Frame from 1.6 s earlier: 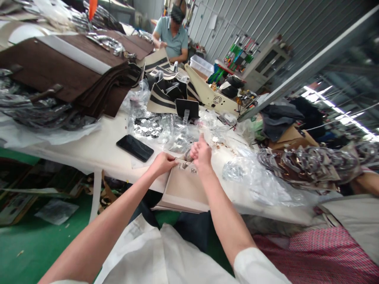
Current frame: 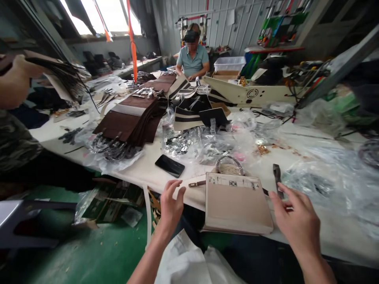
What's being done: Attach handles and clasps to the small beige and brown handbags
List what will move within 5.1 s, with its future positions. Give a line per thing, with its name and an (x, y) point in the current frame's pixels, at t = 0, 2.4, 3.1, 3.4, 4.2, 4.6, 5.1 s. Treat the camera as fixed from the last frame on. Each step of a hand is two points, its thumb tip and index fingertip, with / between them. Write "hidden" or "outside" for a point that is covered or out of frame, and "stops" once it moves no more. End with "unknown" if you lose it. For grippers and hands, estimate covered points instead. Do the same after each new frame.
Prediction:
long cream tape strip: (148, 215) (142, 235) (182, 206) (207, 188) (203, 243) (191, 235) (192, 214)
left hand: (184, 188)/(185, 184) (140, 194)/(147, 195) unknown
right hand: (271, 193)/(277, 183) (223, 213)/(215, 207) unknown

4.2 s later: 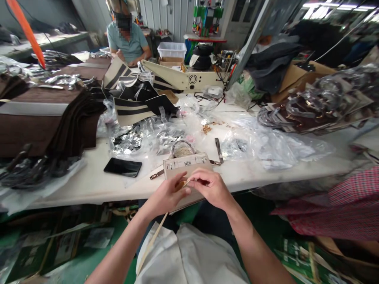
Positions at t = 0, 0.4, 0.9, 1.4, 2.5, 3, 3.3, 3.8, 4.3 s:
long cream tape strip: (157, 234) (148, 232) (151, 209) (150, 210) (178, 162) (181, 164) (189, 154) (150, 219) (171, 179)
left hand: (190, 189)/(192, 179) (188, 175)/(180, 188) (182, 168)/(176, 174) (181, 169)/(176, 176) unknown
right hand: (188, 182)/(188, 185) (192, 166)/(192, 168) (190, 162)/(192, 154) (186, 164)/(184, 164) (188, 164)/(187, 165) (190, 165)/(188, 167) unknown

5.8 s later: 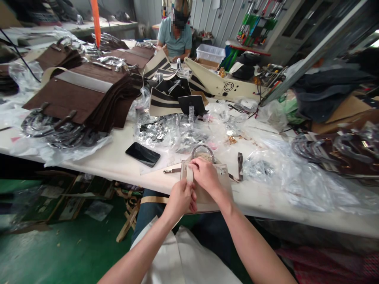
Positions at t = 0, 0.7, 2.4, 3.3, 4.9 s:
long cream tape strip: (155, 200) (155, 199) (217, 191) (221, 208) (222, 194)
left hand: (195, 180)/(194, 187) (195, 183)/(196, 190) (230, 201)/(217, 210) (227, 185)/(233, 190) (229, 184)/(230, 184)
right hand: (192, 164)/(190, 167) (190, 170)/(188, 174) (222, 184)/(220, 186) (224, 168)/(221, 171) (221, 171)/(223, 174)

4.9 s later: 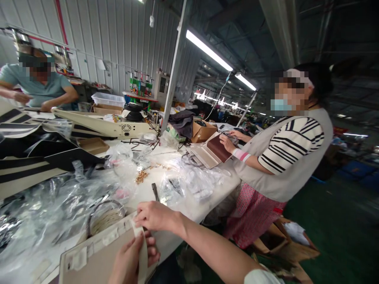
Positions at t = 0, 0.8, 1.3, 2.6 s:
long cream tape strip: (142, 256) (142, 255) (143, 247) outside

